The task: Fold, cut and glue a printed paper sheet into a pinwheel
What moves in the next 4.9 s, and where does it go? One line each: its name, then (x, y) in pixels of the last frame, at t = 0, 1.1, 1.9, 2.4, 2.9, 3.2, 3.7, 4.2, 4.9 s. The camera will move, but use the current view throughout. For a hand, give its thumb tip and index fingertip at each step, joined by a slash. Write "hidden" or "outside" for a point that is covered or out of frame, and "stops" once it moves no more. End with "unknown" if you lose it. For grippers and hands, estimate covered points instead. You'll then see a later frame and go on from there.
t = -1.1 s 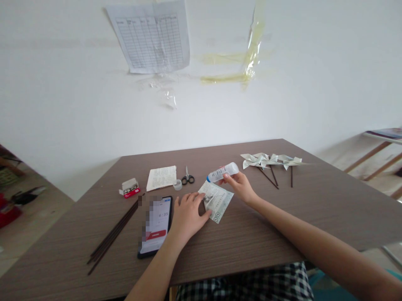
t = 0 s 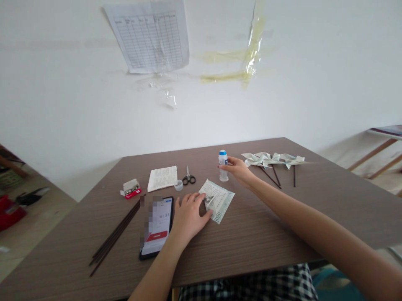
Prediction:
glue bottle with blue top: (223, 166) (194, 163) stops
right hand: (217, 168)/(219, 161) (191, 167)/(193, 158) (200, 171)/(199, 160) (221, 215)/(219, 208) (219, 218)/(218, 208) (218, 216)/(216, 209) (221, 209)/(218, 210) (219, 201)/(214, 202) (219, 199)/(212, 200)

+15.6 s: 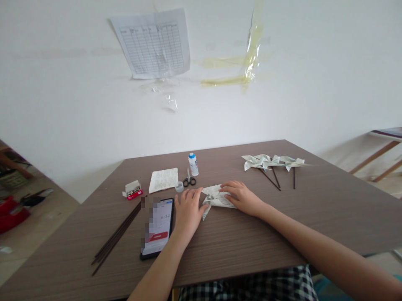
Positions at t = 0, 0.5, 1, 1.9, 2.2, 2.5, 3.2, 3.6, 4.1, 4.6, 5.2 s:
left hand: (201, 204)/(203, 190) (203, 199)/(204, 189) (209, 207)/(208, 194) (209, 209)/(211, 193) (209, 210)/(211, 195) (209, 210)/(211, 197) (210, 209)/(211, 198) (211, 209)/(211, 198) (210, 210)/(211, 198) (207, 211)/(208, 199) (204, 211)/(207, 200)
right hand: (225, 195)/(217, 194) (224, 203)/(219, 199) (222, 203)/(219, 200) (220, 202)/(213, 199) (220, 201)/(213, 198) (220, 197)/(213, 197) (222, 199)/(216, 200) (223, 201)/(223, 203) (225, 197)/(227, 202) (219, 179)/(214, 174) (194, 170)/(193, 161)

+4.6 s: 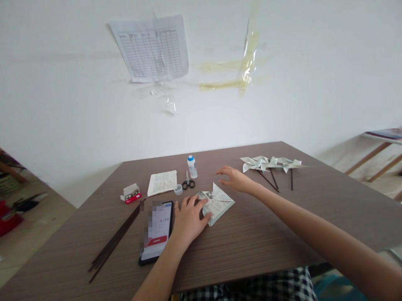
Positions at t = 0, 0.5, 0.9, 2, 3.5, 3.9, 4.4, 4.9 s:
glue bottle with blue top: (192, 167) (192, 167) (197, 168) (221, 174) (216, 187) (212, 190) (224, 175) (222, 174)
right hand: (218, 181)/(213, 176) (193, 173)/(192, 164) unknown

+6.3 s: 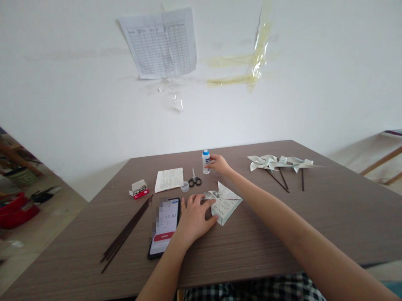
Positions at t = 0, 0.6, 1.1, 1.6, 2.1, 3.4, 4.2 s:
right hand: (203, 168)/(205, 162) (197, 172)/(196, 163) (219, 193)/(215, 189) (221, 212)/(218, 203) (221, 212)/(219, 204) (223, 213)/(218, 202) (220, 207)/(219, 204)

